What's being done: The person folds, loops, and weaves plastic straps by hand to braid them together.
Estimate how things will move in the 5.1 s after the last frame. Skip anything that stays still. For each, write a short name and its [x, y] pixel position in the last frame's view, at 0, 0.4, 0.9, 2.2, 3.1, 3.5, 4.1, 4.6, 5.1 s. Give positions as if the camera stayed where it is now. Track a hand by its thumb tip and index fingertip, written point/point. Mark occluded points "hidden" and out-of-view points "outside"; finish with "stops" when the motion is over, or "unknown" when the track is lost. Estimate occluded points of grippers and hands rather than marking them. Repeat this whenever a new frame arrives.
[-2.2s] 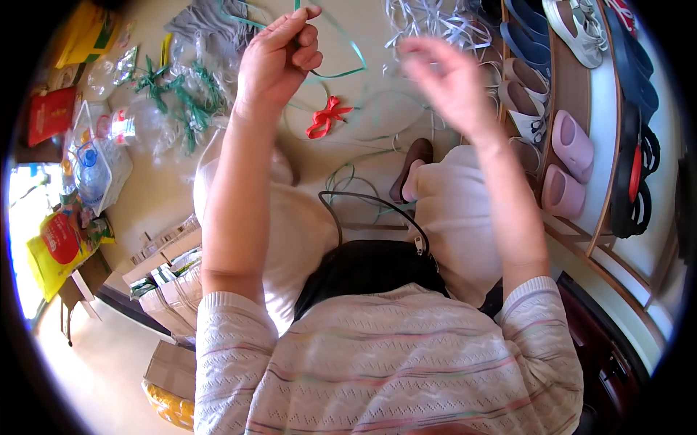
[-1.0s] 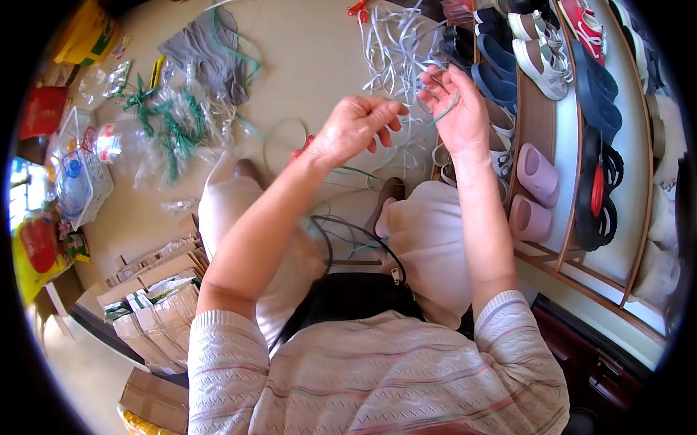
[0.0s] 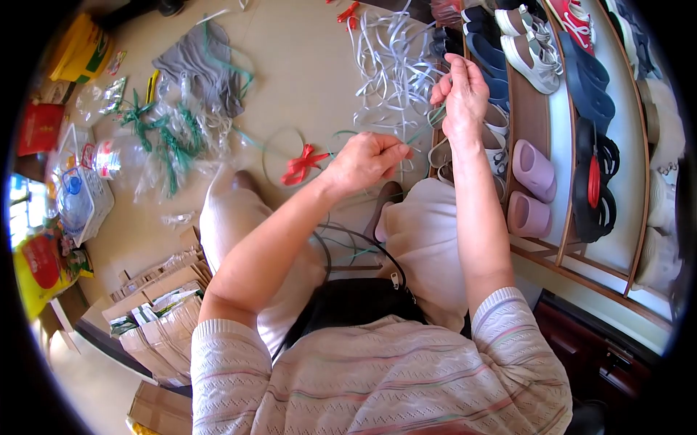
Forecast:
long green plastic strap: [423, 128] [395, 144] [375, 114] [414, 122] [391, 125] [353, 93] [351, 149] [401, 120] [385, 89]
left hand: [408, 149]/[406, 160] [390, 150]/[386, 150] [371, 112]/[368, 120] [406, 134]/[412, 151] [375, 126]/[378, 118] [341, 87]/[354, 80] [331, 92]/[337, 94] [409, 141]/[389, 111] [358, 85]/[361, 99]
right hand: [458, 57]/[444, 57] [418, 80]/[416, 75] [376, 123]/[375, 130] [443, 68]/[426, 74] [383, 138]/[377, 135] [363, 107]/[360, 127] [347, 117]/[334, 136] [407, 72]/[395, 78] [419, 80]/[407, 84]

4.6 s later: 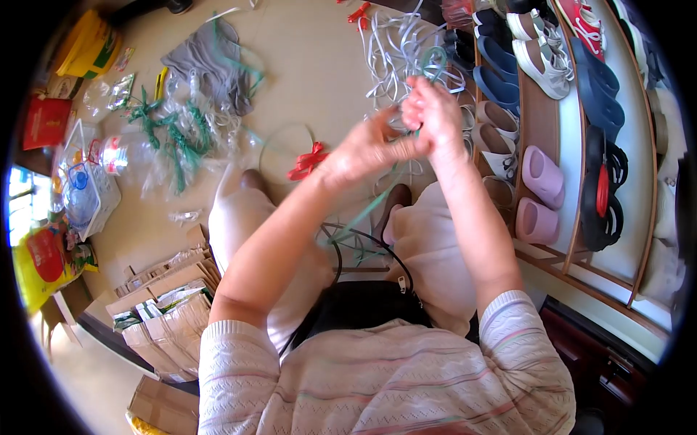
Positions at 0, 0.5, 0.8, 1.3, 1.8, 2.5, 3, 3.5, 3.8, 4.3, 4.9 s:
long green plastic strap: [414, 125] [398, 93] [384, 95] [348, 128] [347, 142] [444, 89] [359, 115] [334, 144] [343, 134] [441, 82] [362, 121]
left hand: [421, 147]/[402, 115] [372, 89]/[373, 103] [342, 76]/[343, 86] [306, 56]/[321, 73] [333, 56]/[337, 87] [407, 120]/[406, 133] [314, 67]/[330, 76] [319, 50]/[324, 71] [327, 49]/[335, 67] [410, 141]/[405, 131] [362, 139]/[361, 131]
right hand: [420, 76]/[408, 82] [432, 85]/[420, 88] [419, 86]/[404, 93] [372, 114]/[358, 122] [335, 171]/[336, 163] [448, 72]/[433, 84] [351, 114]/[341, 100] [369, 117]/[362, 96] [334, 151]/[324, 162] [442, 66]/[426, 68] [368, 130]/[370, 146]

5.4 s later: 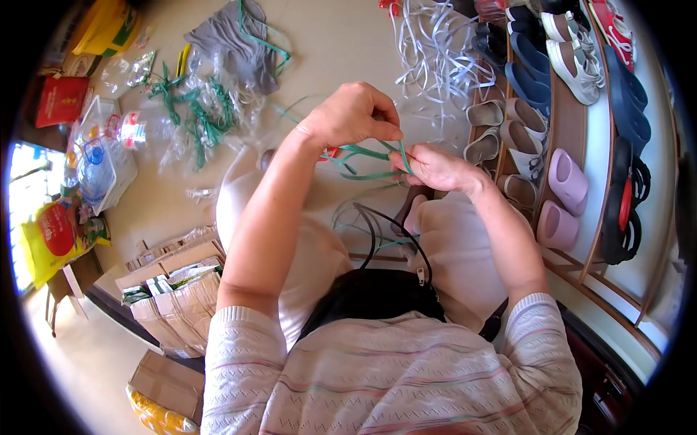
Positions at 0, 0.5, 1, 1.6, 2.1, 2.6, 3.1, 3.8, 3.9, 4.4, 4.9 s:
long green plastic strap: [383, 159] [420, 144] [438, 100] [438, 100] [442, 92] [434, 109] [430, 120] [400, 164] [396, 173] [395, 173] [444, 87]
left hand: [395, 137]/[392, 129] [407, 117]/[406, 122] [413, 137]/[407, 131] [407, 142]/[404, 139] [423, 141]/[407, 146] [421, 133]/[400, 145] [421, 147]/[408, 149] [412, 135]/[404, 137] [415, 131]/[404, 136] [419, 138]/[414, 135] [432, 137]/[429, 137]
right hand: [388, 156]/[397, 174] [444, 149]/[430, 163] [445, 115]/[451, 116] [444, 115]/[449, 117] [444, 108]/[444, 111] [442, 123]/[447, 126] [440, 133]/[446, 136] [415, 173]/[423, 168] [410, 177]/[413, 179] [415, 180]/[413, 176] [451, 109]/[451, 118]

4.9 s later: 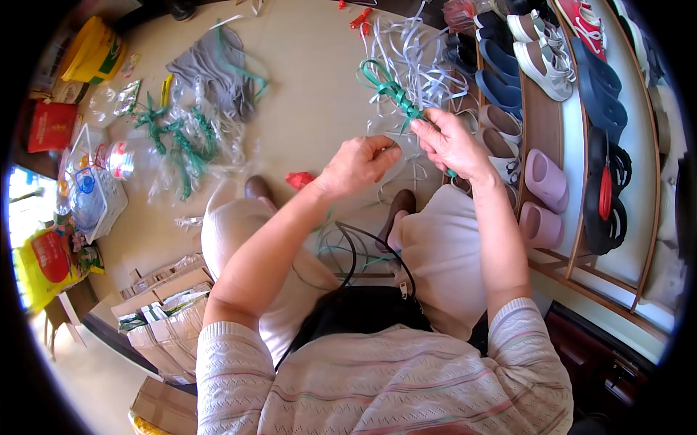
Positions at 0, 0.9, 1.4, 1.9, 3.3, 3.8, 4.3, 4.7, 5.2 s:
long green plastic strap: [405, 104] [411, 94] [372, 189] [414, 105] [365, 178] [385, 150] [399, 100] [387, 95] [391, 91]
left hand: [397, 154]/[396, 154] [391, 157]/[392, 155] [378, 150]/[374, 145] [402, 185]/[397, 179] [370, 133]/[365, 133] [392, 178]/[385, 175] [401, 149]/[399, 162] [403, 166]/[397, 159] [386, 148]/[396, 158]
right hand: [413, 125]/[414, 134] [421, 118]/[423, 118] [399, 189]/[392, 180] [425, 121]/[437, 117] [396, 180]/[395, 175] [406, 152]/[408, 150] [445, 122]/[437, 120] [410, 108]/[409, 105] [418, 105]/[413, 121]

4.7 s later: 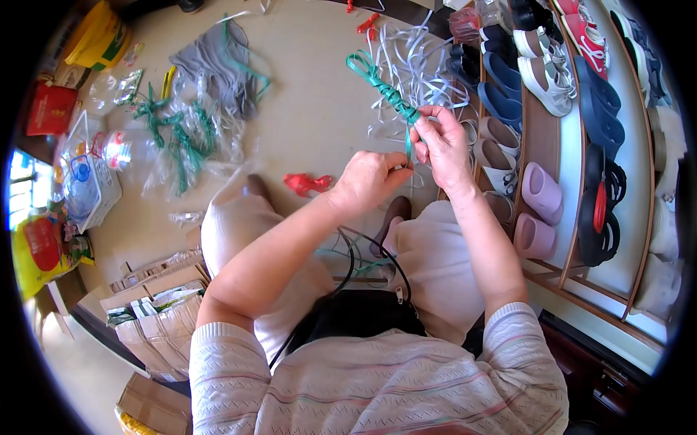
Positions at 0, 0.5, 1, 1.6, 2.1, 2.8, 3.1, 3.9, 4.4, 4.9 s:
long green plastic strap: [397, 102] [402, 98] [437, 92] [511, 79] [515, 80] [409, 91] [390, 195] [409, 108] [409, 100] [410, 188]
left hand: [408, 174]/[403, 166] [395, 155]/[404, 165] [407, 172]/[409, 166] [365, 150]/[374, 139] [296, 91]/[306, 84] [389, 169]/[392, 158] [338, 153]/[340, 151] [397, 180]/[390, 175] [396, 163]/[387, 170] [399, 169]/[389, 182]
right hand: [419, 117]/[417, 114] [428, 115]/[421, 130] [452, 103]/[441, 109] [517, 97]/[508, 100] [522, 100]/[512, 104] [431, 106]/[431, 108] [411, 180]/[415, 186] [433, 118]/[430, 124] [448, 121]/[439, 123] [444, 159]/[437, 167]

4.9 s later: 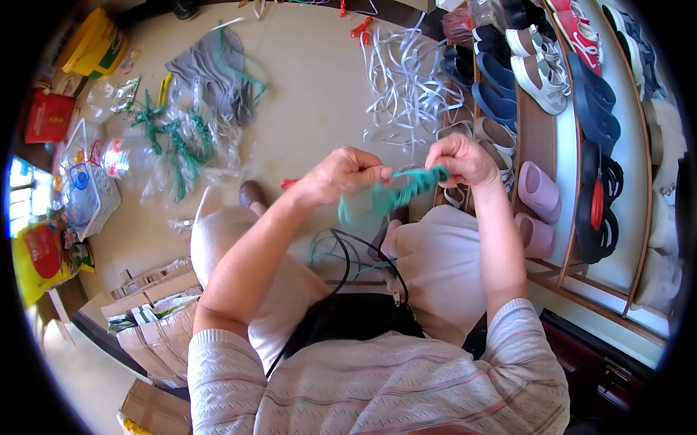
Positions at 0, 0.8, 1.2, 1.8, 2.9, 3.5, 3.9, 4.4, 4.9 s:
long green plastic strap: [403, 191] [405, 200] [371, 105] [381, 126] [373, 176] [423, 91] [399, 104] [373, 179] [380, 163]
left hand: [392, 172]/[383, 185] [385, 185]/[385, 190] [381, 131]/[386, 146] [395, 141]/[395, 154] [353, 109]/[370, 114] [345, 105]/[345, 107] [366, 111]/[363, 113] [351, 129]/[354, 118] [351, 107]/[361, 105]
right hand: [436, 161]/[430, 169] [436, 172]/[427, 181] [408, 132]/[397, 130] [395, 137]/[380, 125] [385, 182]/[373, 175] [441, 107]/[418, 97] [403, 116]/[398, 103] [398, 179]/[377, 172] [417, 164]/[382, 155]

